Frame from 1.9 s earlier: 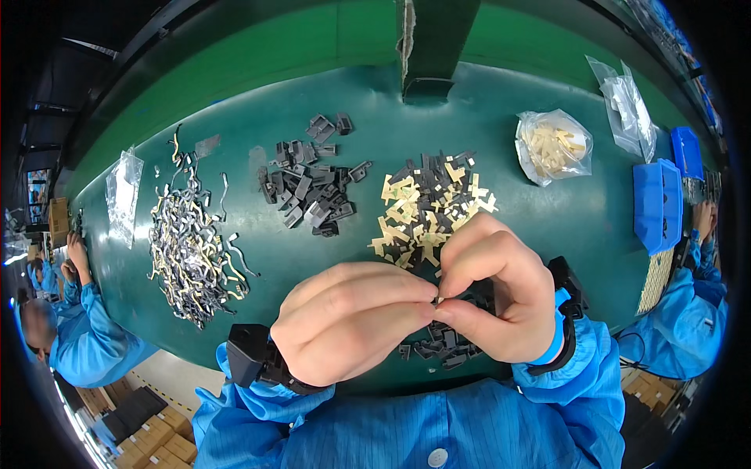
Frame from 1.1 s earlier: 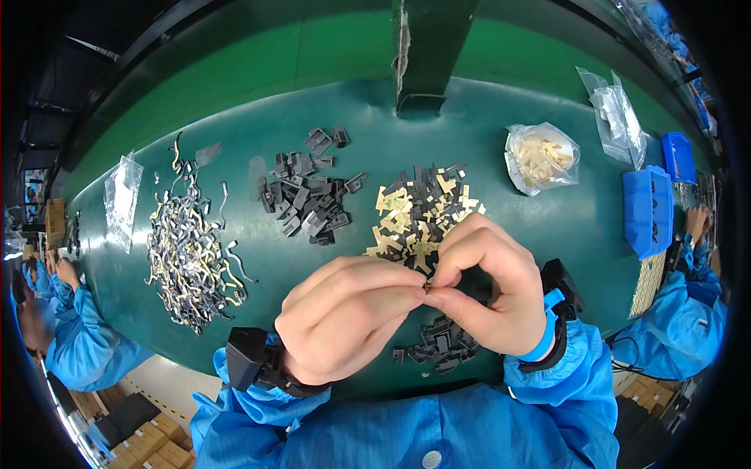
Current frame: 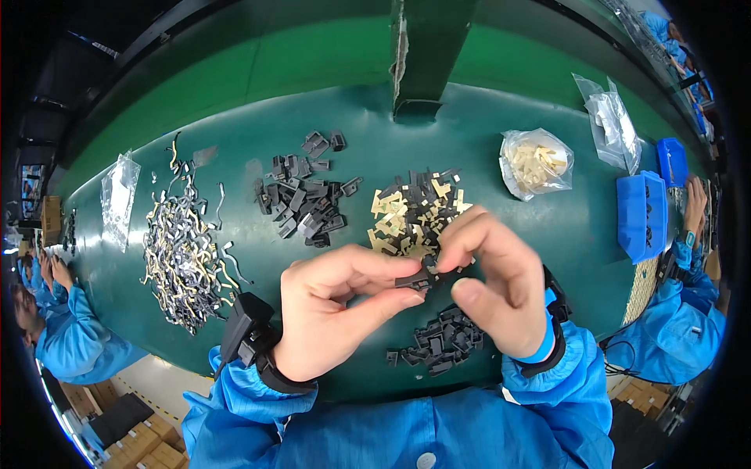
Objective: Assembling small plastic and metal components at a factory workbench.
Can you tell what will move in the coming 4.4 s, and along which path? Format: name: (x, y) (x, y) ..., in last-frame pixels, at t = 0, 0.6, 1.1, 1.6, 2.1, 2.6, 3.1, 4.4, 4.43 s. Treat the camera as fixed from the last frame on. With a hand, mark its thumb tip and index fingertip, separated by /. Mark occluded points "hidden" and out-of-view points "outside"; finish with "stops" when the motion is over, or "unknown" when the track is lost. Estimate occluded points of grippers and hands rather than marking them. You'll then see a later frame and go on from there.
black plastic housing: (413, 281) (420, 286) (418, 286) (424, 287) (426, 301) (423, 297) (432, 292) hidden hidden
black and gold adhesive flex strip: (431, 267) (436, 286) (434, 284) hidden hidden hidden hidden hidden hidden
left hand: (408, 302)/(407, 267) (419, 297)/(403, 269) (416, 297)/(403, 271) (416, 305)/(409, 277) (421, 315)/(418, 293) (421, 306)/(404, 268) (425, 311)/(411, 287) (394, 262)/(405, 232) (393, 262)/(404, 231)
right hand: (449, 289)/(447, 268) (443, 295)/(447, 275) (434, 302)/(445, 286) (427, 306)/(441, 270) (435, 319)/(454, 302) (422, 300)/(440, 295) (443, 294)/(437, 279) (442, 228)/(448, 209) (440, 229)/(444, 210)

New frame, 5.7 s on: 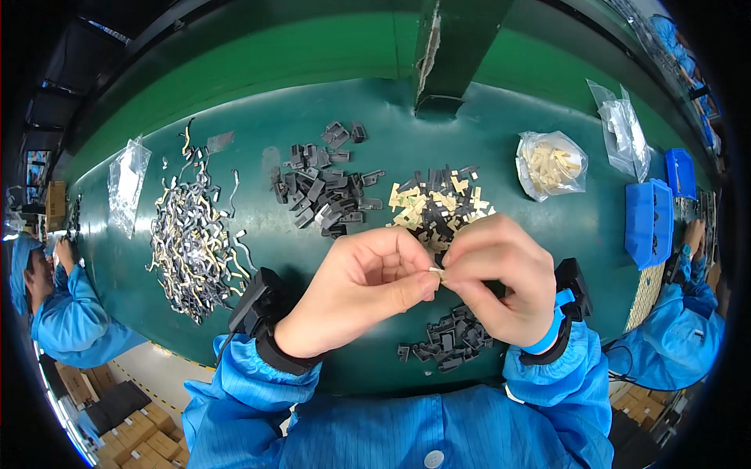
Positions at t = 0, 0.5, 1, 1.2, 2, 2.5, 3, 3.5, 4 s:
black and gold adhesive flex strip: (437, 271) (445, 269) (445, 277) (440, 278) (434, 266) (434, 265) (428, 264) (416, 245) (429, 254)
left hand: (434, 276)/(430, 275) (429, 278)/(430, 274) (429, 291)/(433, 279) (432, 289)/(432, 279) (420, 275)/(425, 265) (419, 274)/(427, 263) (420, 276)/(415, 267) (411, 255)/(403, 255) (415, 263)/(418, 256)
right hand: (448, 282)/(453, 274) (446, 274)/(456, 261) (450, 273)/(454, 261) (444, 276)/(452, 261) (449, 269)/(450, 257) (454, 268)/(455, 260) (579, 180)/(586, 175) (516, 230)/(517, 219) (439, 271)/(445, 248)

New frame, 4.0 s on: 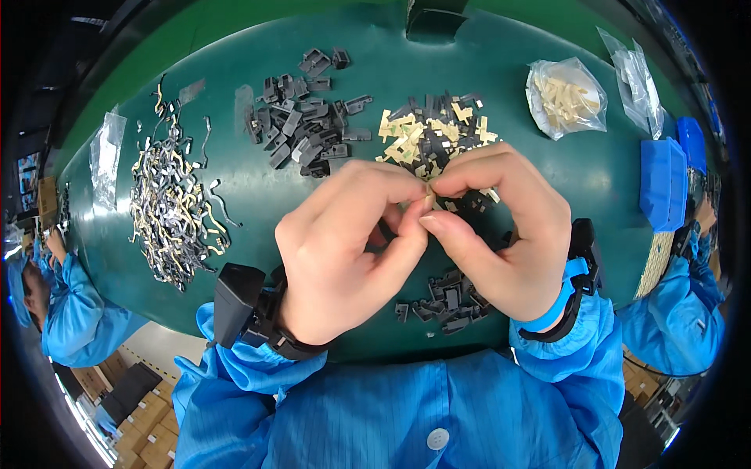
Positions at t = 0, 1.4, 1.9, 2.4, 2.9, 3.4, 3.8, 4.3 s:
black plastic housing: hidden hidden (439, 219) (446, 231) (445, 238) (447, 241) (450, 243) (443, 239)
black and gold adhesive flex strip: (428, 192) (525, 124) (537, 133) (496, 212) (482, 224) (480, 223) (477, 224) (470, 224)
left hand: (411, 204)/(414, 195) (458, 269)/(471, 254) (432, 240)/(453, 189) (438, 249)/(435, 214) (433, 263)/(411, 228) (438, 269)/(413, 231) (439, 270)/(414, 238) (444, 268)/(411, 240)
right hand: (442, 214)/(449, 185) (517, 137)/(528, 129) (532, 140)/(537, 139) (499, 213)/(507, 212) (472, 235)/(490, 231) (470, 236)/(490, 229) (466, 239)/(487, 233) (459, 238)/(480, 228)

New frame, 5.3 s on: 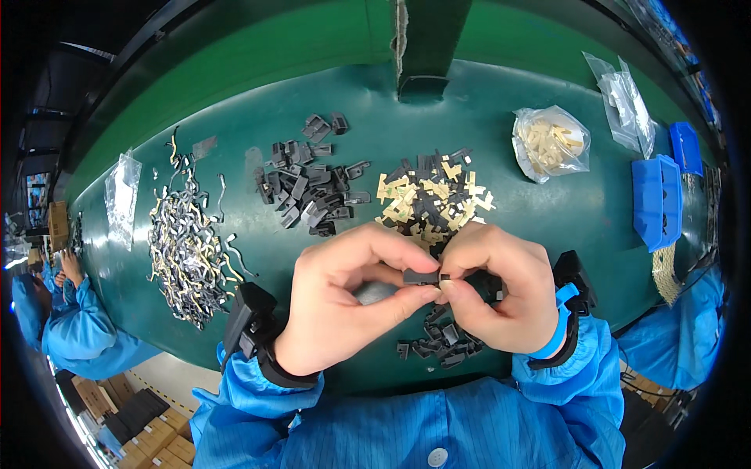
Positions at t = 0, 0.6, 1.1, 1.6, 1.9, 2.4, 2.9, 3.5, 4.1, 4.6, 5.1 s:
black plastic housing: (420, 278) (432, 299) (429, 294) (408, 269) (409, 271) (427, 269) (436, 292) (442, 290) (370, 219) hidden hidden
black and gold adhesive flex strip: (444, 278) (437, 299) (435, 295) (427, 279) (424, 278) (440, 275) hidden hidden hidden hidden hidden
left hand: (423, 294)/(421, 262) (421, 313)/(424, 305) (420, 309)/(423, 296) (414, 281)/(397, 261) (417, 291)/(395, 261) (424, 288)/(410, 261) (432, 306)/(423, 272) (433, 307)/(422, 276) (368, 240)/(353, 221) (309, 202)/(301, 175) (401, 246)/(403, 218)
right hand: (449, 279)/(452, 272) (439, 309)/(447, 287) (441, 302)/(446, 291) (579, 169)/(600, 169) (599, 145)/(596, 136) (432, 300)/(447, 257) (445, 307)/(464, 287) (442, 295)/(457, 282) (501, 237)/(509, 229) (453, 282)/(450, 268) (444, 222)/(448, 201)

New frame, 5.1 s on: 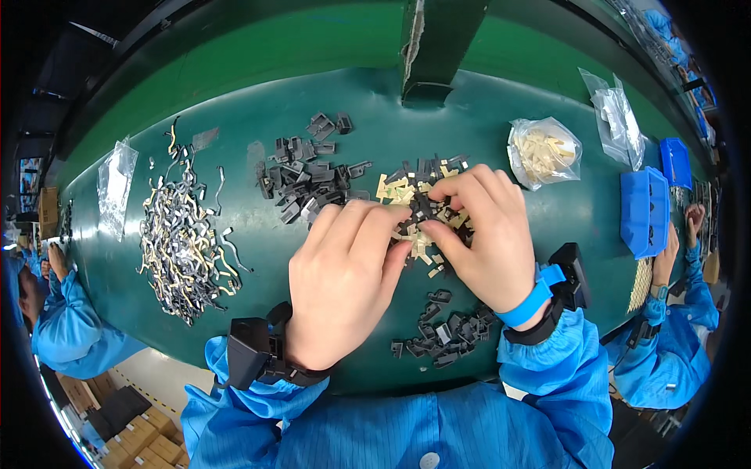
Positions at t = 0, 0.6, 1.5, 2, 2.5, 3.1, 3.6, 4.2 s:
black and gold adhesive flex strip: hidden (427, 241) (440, 264) (449, 269) (435, 261) (426, 259) (429, 258) (423, 247)
cream backing paper scrap: hidden hidden hidden hidden hidden hidden (438, 242) (570, 140)
left hand: (398, 247)/(402, 218) (405, 247)/(406, 236) (405, 271)/(418, 261) (411, 282)/(429, 273) (411, 272)/(412, 258) (415, 267)/(413, 255) (417, 271)/(416, 258) (413, 257)/(409, 248)
right hand: (439, 225)/(445, 205) (437, 246)/(452, 237) (458, 229)/(467, 224) (450, 267)/(452, 269) (445, 265)/(451, 258) (438, 263)/(441, 249) (460, 243)/(465, 238) (577, 150)/(580, 142)

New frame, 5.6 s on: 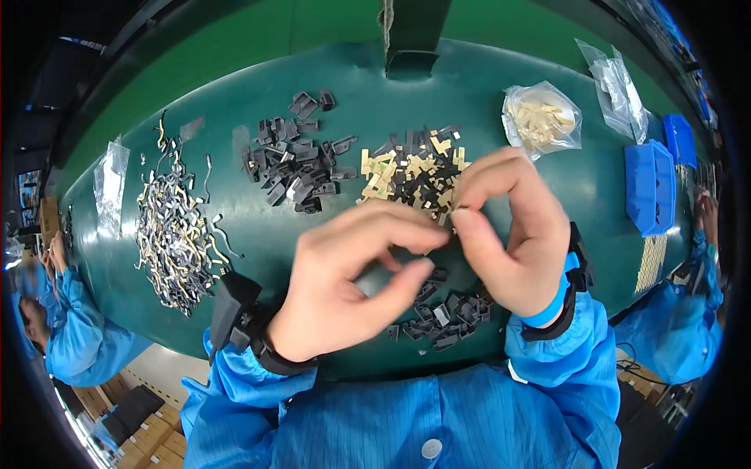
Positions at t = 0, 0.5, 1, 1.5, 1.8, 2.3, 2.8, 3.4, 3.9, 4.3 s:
black plastic housing: hidden (444, 266) (417, 260) (420, 255) (420, 244) (434, 257) (434, 255) (434, 252) (432, 255) (427, 254)
black and gold adhesive flex strip: (451, 218) (499, 187) (448, 251) (451, 244) (453, 242) (454, 245) (450, 246) (446, 245) (449, 240) (438, 239)
left hand: (424, 275)/(435, 246) (427, 273)/(418, 265) (409, 242)/(407, 239) (405, 264)/(416, 233) (405, 259)/(406, 227) (395, 263)/(410, 249) (398, 259)/(411, 242) (401, 258)/(411, 243) (399, 260)/(408, 246) (401, 263)/(403, 247)
right hand: (460, 213)/(472, 205) (489, 197)/(494, 188) (452, 247)/(455, 243) (455, 242)/(457, 238) (456, 237)/(457, 232) (451, 244)/(464, 242) (446, 247)/(460, 246) (441, 247)/(456, 243) (437, 253)/(456, 244) (436, 249)/(448, 237)

